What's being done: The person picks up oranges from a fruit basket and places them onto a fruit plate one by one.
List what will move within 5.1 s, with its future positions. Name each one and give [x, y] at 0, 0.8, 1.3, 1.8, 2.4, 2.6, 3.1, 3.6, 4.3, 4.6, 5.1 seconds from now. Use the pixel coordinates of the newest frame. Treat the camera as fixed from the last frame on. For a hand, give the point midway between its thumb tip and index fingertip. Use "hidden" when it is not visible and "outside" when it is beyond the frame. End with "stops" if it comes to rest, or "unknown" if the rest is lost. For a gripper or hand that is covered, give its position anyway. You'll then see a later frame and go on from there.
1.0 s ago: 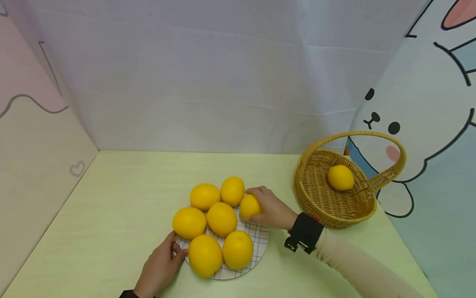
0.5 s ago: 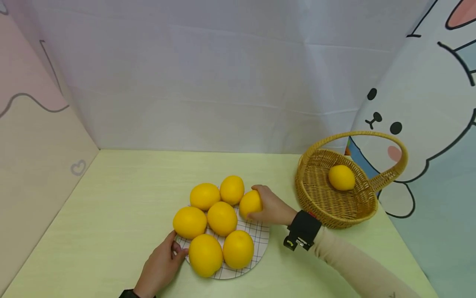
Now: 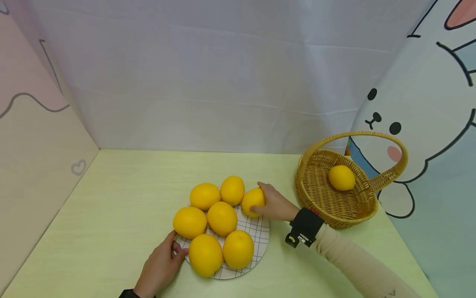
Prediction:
right hand: [253, 195] [259, 187] [283, 173] [321, 167] [338, 153] [337, 152] [329, 158] [328, 167] [328, 172] [327, 172] [331, 165]

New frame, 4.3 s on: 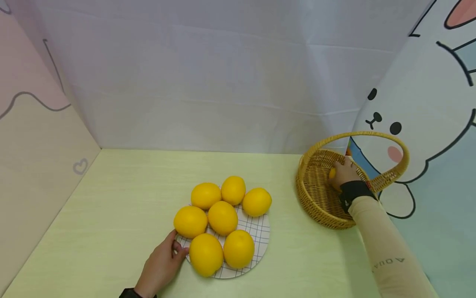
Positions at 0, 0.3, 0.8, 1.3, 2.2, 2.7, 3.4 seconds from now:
yellow-orange fruit: [340, 176] [339, 176] [342, 174] [340, 171] [303, 190] [268, 216] [256, 225]
right hand: [329, 172] [329, 172] [333, 166] [334, 164] [296, 187] [261, 216] [250, 226]

